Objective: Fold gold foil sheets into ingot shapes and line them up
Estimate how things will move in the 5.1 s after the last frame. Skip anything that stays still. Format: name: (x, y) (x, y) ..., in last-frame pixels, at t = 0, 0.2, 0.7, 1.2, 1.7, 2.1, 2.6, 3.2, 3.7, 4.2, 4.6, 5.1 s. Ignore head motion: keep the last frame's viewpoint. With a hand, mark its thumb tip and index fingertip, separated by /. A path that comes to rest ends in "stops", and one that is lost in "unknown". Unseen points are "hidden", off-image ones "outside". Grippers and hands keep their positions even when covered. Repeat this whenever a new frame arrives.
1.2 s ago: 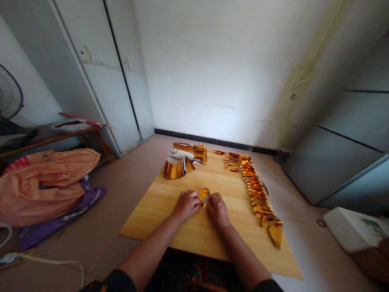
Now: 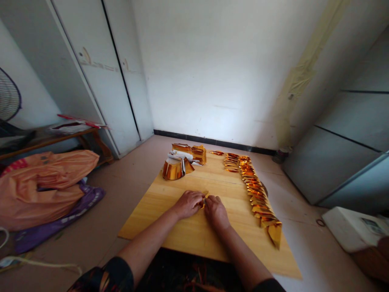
left hand: (202, 205)/(204, 203) (203, 207)/(205, 204) (206, 205)/(209, 205) (202, 206)/(208, 205) (201, 203)/(205, 204) (203, 200)/(204, 201) (202, 201)/(204, 201) (200, 197)/(204, 199) (201, 192)/(203, 192) (201, 192)/(203, 189) (203, 192)/(204, 194) (200, 192)/(202, 193)
right hand: (207, 204)/(204, 206) (207, 204)/(206, 205) (212, 199)/(209, 196) (211, 206)/(210, 208) (211, 205)/(211, 206) (211, 202)/(211, 202) (211, 202)/(211, 203) (212, 197)/(212, 200) (215, 193)/(213, 194) (215, 193)/(215, 194) (213, 194)/(212, 195) (205, 192)/(212, 193)

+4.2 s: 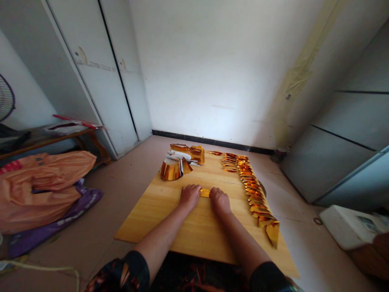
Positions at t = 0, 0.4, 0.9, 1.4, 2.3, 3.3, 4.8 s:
left hand: (200, 192)/(201, 190) (201, 192)/(202, 194) (198, 193)/(201, 193) (198, 193)/(202, 192) (201, 196)/(201, 193) (201, 194)/(201, 188) (201, 194)/(198, 179)
right hand: (213, 193)/(213, 194) (211, 194)/(210, 195) (204, 192)/(210, 193) (207, 196)/(210, 193) (210, 196)/(210, 195) (211, 194)/(210, 196) (213, 193)/(212, 196)

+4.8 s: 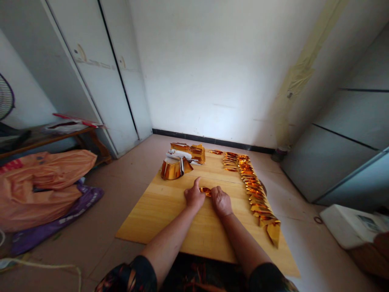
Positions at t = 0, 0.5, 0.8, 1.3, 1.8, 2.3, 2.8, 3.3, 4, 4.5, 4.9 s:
gold foil sheet: (206, 191) (206, 191) (206, 191) (206, 191) (206, 191) (207, 191) (210, 188) (213, 184) (213, 158) (214, 154) (214, 155)
left hand: (201, 193)/(199, 178) (204, 191)/(202, 182) (205, 191)/(202, 182) (202, 190)/(202, 183) (203, 190)/(204, 185) (203, 189)/(205, 185) (206, 190)/(208, 184) unknown
right hand: (214, 192)/(212, 195) (213, 192)/(212, 195) (213, 192)/(212, 195) (213, 192)/(212, 195) (212, 192)/(211, 193) (212, 192)/(210, 190) (213, 193)/(212, 189) (214, 193)/(214, 184) (212, 157)/(215, 157) (212, 155)/(214, 154) (212, 155)/(214, 153)

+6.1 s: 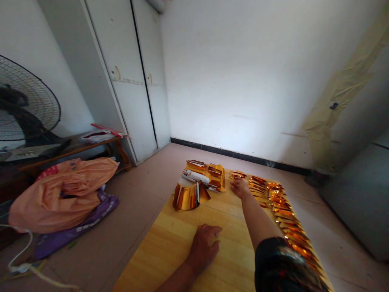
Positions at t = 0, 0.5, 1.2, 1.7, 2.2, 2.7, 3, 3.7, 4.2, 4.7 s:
gold foil sheet: hidden hidden hidden hidden hidden hidden hidden (187, 196) (189, 204) (232, 230)
left hand: (214, 245)/(222, 232) (215, 244)/(222, 233) (215, 245)/(222, 234) (216, 244)/(222, 235) (215, 245)/(222, 236) (214, 238)/(220, 233) (196, 211)/(193, 201) (193, 202)/(193, 209) (190, 210)/(194, 213) (236, 250)/(238, 246)
right hand: (234, 182)/(237, 178) (234, 179)/(238, 178) (234, 179)/(238, 179) (233, 180)/(238, 180) (233, 180)/(237, 177) (235, 180)/(238, 177) (228, 199)/(229, 194) (233, 252)/(232, 244) (235, 249)/(233, 240) (239, 241)/(236, 223)

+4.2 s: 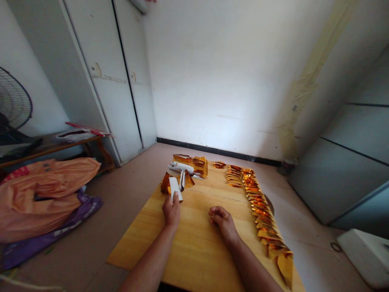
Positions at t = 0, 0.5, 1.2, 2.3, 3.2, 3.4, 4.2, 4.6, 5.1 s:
gold foil sheet: (175, 188) (210, 202) (210, 220) (208, 225) (209, 219) (210, 220) stops
left hand: (176, 193)/(180, 196) (212, 212)/(214, 212) (206, 214)/(200, 195) (192, 227)/(203, 220) (201, 218)/(203, 207) (203, 220)/(206, 215) (205, 222)/(207, 220) (203, 227)/(205, 218) (197, 225)/(205, 217)
right hand: (212, 216)/(212, 211) (216, 210)/(214, 198) (223, 209)/(216, 199) (219, 242)/(212, 233) (220, 216)/(218, 214) (221, 217)/(218, 215) (214, 225)/(218, 220) (211, 228)/(216, 217) (224, 232)/(220, 223)

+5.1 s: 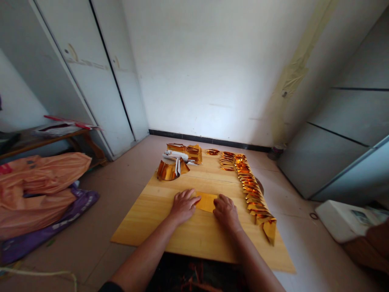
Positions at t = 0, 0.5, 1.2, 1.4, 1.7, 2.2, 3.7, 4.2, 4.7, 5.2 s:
left hand: (193, 205)/(201, 198) (198, 209)/(200, 198) (199, 196)/(199, 198) (200, 194)/(199, 197) (199, 195)/(197, 197) (199, 196)/(196, 195) (195, 198)/(199, 198) (196, 200)/(200, 196) (194, 206)/(199, 206) (198, 203)/(198, 205)
right hand: (218, 209)/(214, 202) (213, 212)/(212, 209) (214, 194)/(213, 200) (214, 193)/(214, 197) (215, 194)/(214, 197) (214, 196)/(214, 197) (219, 201)/(213, 199) (218, 202)/(213, 201) (218, 206)/(215, 209) (216, 203)/(213, 206)

